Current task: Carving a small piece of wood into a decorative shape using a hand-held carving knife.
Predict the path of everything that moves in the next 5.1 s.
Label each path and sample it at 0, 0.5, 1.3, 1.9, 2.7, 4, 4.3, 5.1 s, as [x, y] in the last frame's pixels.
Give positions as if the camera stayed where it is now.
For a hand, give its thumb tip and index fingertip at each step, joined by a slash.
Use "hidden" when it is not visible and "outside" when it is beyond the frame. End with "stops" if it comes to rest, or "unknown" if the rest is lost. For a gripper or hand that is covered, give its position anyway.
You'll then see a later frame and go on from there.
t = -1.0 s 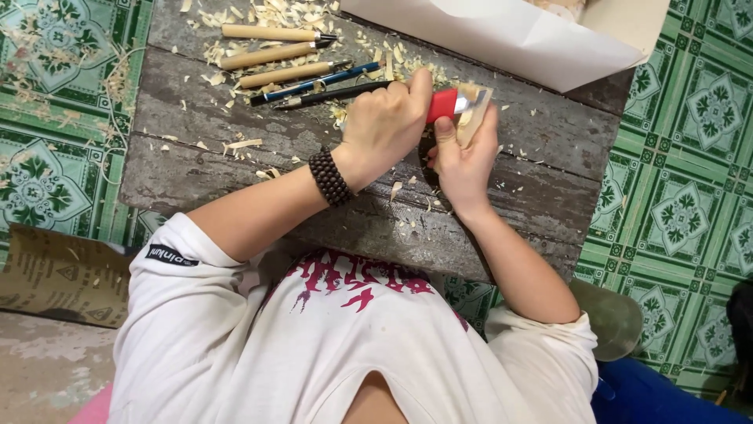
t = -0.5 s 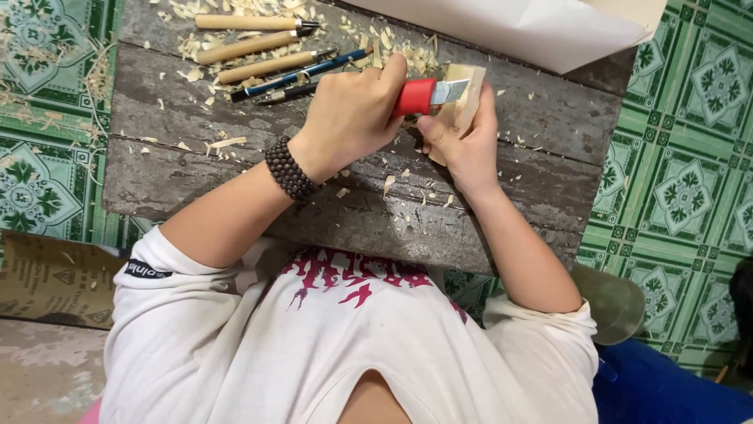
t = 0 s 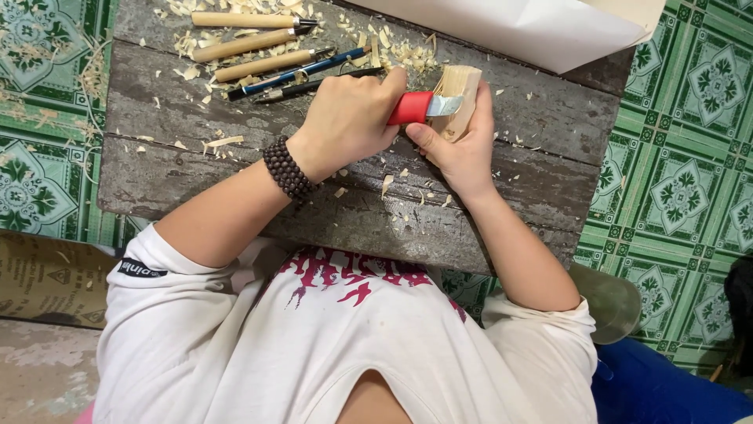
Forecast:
red-handled utility knife: [412, 107] [415, 103] [409, 89] [413, 106] [403, 90] [403, 109] [402, 109] [408, 114]
small pale wood block: [454, 104] [452, 104] [448, 112] [447, 107] [448, 112] [449, 119] [446, 119] [445, 110]
left hand: [394, 109]/[386, 87] [385, 93]/[382, 82] [386, 97]/[384, 66] [395, 86]/[378, 86] [377, 92]/[373, 68] [384, 102]/[372, 89] [384, 105]/[374, 90] [392, 115]/[381, 95]
right hand: [412, 129]/[454, 78] [415, 116]/[447, 86] [417, 113]/[446, 84] [404, 121]/[441, 89] [414, 118]/[443, 79] [426, 130]/[431, 88] [426, 130]/[431, 87] [405, 140]/[449, 79]

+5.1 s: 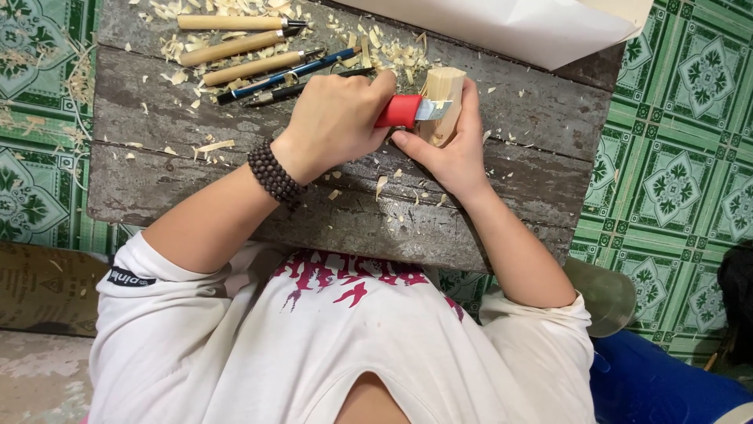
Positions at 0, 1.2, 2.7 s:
red-handled utility knife: [402, 111] [415, 99] [392, 75]
left hand: [386, 112]/[375, 92] [388, 81]/[377, 80] [404, 100]/[409, 63]
right hand: [400, 137]/[443, 75] [412, 114]/[440, 91] [395, 117]/[416, 79]

